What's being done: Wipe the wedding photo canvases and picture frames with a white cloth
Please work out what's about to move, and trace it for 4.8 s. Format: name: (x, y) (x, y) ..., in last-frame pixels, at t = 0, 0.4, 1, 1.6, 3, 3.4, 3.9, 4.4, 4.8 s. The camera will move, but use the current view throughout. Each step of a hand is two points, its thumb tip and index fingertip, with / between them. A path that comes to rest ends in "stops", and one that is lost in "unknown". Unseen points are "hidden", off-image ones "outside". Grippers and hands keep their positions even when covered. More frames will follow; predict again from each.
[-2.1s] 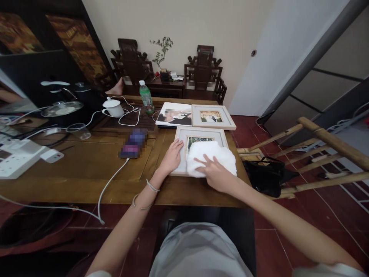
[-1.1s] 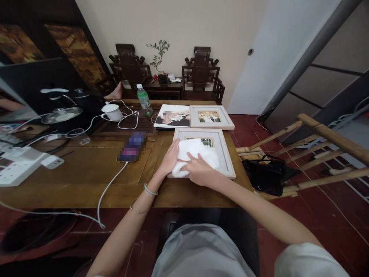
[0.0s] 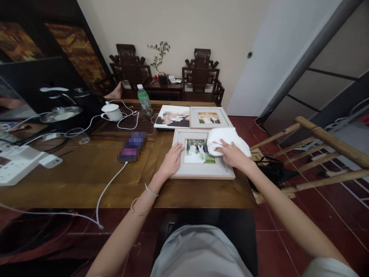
white cloth: (228, 142) (226, 153) (217, 140) (214, 167) (223, 166) (214, 135) (208, 159) (211, 138) (205, 165)
right hand: (227, 155)/(214, 152) (225, 168)/(209, 166) (216, 153)/(204, 149) (218, 179)/(202, 183) (225, 181)/(211, 182) (210, 149)/(198, 142) (214, 172)/(198, 177) (206, 152)/(195, 146) (203, 182)/(188, 183)

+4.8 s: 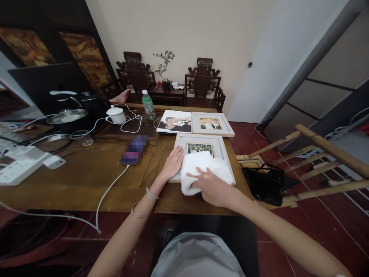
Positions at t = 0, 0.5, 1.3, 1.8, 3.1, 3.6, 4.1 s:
white cloth: (205, 171) (212, 147) (217, 167) (216, 146) (225, 167) (236, 171) (234, 179)
wooden frame with green garden wedding photo: (201, 155) (201, 155) (201, 155) (201, 155) (198, 157) (191, 161) (195, 126)
left hand: (183, 154)/(185, 150) (185, 157)/(185, 151) (182, 157)/(185, 151) (182, 157)/(185, 151) (178, 156)/(176, 150) (163, 167)/(168, 168) (161, 132)/(168, 132)
right hand: (204, 188)/(188, 188) (209, 160)/(198, 157) (222, 183)/(204, 182) (214, 161)/(202, 157) (238, 188)/(223, 190) (248, 193)/(237, 191) (256, 157)/(235, 152)

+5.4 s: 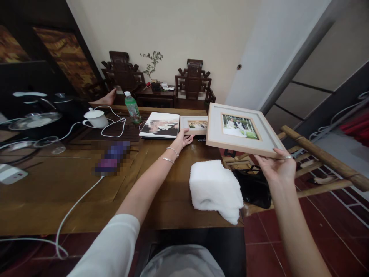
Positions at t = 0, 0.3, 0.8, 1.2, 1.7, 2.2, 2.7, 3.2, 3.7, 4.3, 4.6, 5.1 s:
white cloth: (216, 189) (216, 189) (216, 189) (216, 189) (216, 189) (216, 189) (216, 189) (219, 185) (256, 207) (221, 163) (212, 171) (211, 168)
wooden frame with green garden wedding photo: (240, 128) (245, 120) (243, 104) (210, 124) (201, 127) (198, 126) stops
wooden frame with golden wedding photo: (197, 125) (199, 123) (187, 130) (170, 161) (166, 168) (166, 167) (166, 168) (166, 166) (171, 165) (181, 162) stops
left hand: (190, 130)/(189, 131) (188, 130)/(186, 129) (153, 144)/(152, 138) (126, 186)/(125, 182) (131, 195)/(130, 194) (134, 194)/(133, 193) (131, 191)/(133, 187) (127, 194)/(126, 188) (136, 190)/(137, 185) (154, 184)/(154, 181) (157, 185)/(155, 182) (158, 170)/(163, 155)
right hand: (273, 151)/(275, 144) (281, 145)/(283, 137) (277, 125)/(278, 118) (232, 134)/(232, 130) (220, 135)/(220, 133) (214, 134)/(216, 132) (219, 150)/(221, 139) (205, 211)/(201, 206) (263, 201)/(264, 200) (231, 176)/(223, 173) (218, 186)/(200, 178) (216, 185)/(198, 175)

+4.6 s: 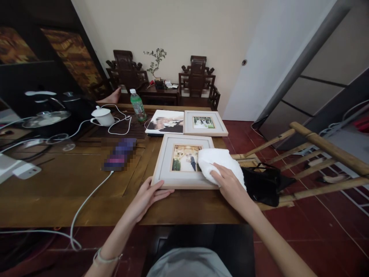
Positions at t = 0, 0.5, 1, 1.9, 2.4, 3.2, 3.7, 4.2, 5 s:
white cloth: (221, 167) (219, 165) (220, 151) (209, 113) (185, 133) (223, 163) (216, 138) (219, 165) (223, 174)
left hand: (165, 181)/(162, 179) (165, 166)/(169, 152) (169, 156)/(175, 148) (172, 155)/(175, 148) (167, 157)/(177, 148) (172, 154)/(174, 146) stops
right hand: (227, 183)/(208, 175) (224, 182)/(206, 172) (232, 169)/(219, 159) (218, 127)/(215, 112) (182, 144)/(174, 143) (232, 182)/(212, 174) (219, 150)/(206, 146) (233, 184)/(213, 176) (238, 199)/(215, 187)

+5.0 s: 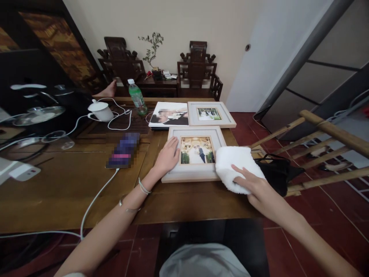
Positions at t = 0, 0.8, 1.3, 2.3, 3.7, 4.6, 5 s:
white cloth: (238, 168) (222, 162) (215, 127) (211, 126) (212, 166) (206, 158) (202, 136)
right hand: (255, 193)/(229, 181) (226, 184)/(204, 177) (220, 140)/(204, 136) (214, 139)/(199, 132) (222, 181)/(197, 182) (214, 175)/(190, 176) (200, 149)/(186, 147)

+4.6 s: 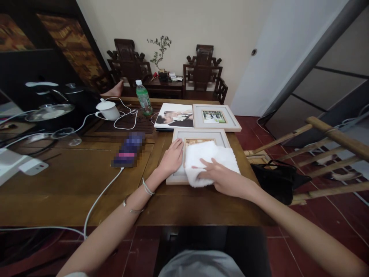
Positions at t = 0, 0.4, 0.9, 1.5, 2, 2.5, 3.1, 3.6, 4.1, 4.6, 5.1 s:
white cloth: (210, 162) (207, 138) (206, 164) (193, 128) (233, 128) (248, 161) (237, 142) (237, 150) (236, 148) (222, 165) (240, 166)
right hand: (219, 179)/(194, 179) (205, 152)/(190, 150) (213, 180)/(190, 180) (190, 138)/(178, 137) (230, 138)/(218, 138) (257, 180)/(232, 177) (242, 157)/(224, 156) (245, 165)/(225, 163) (244, 166)/(223, 162) (219, 185)/(201, 180) (244, 189)/(221, 182)

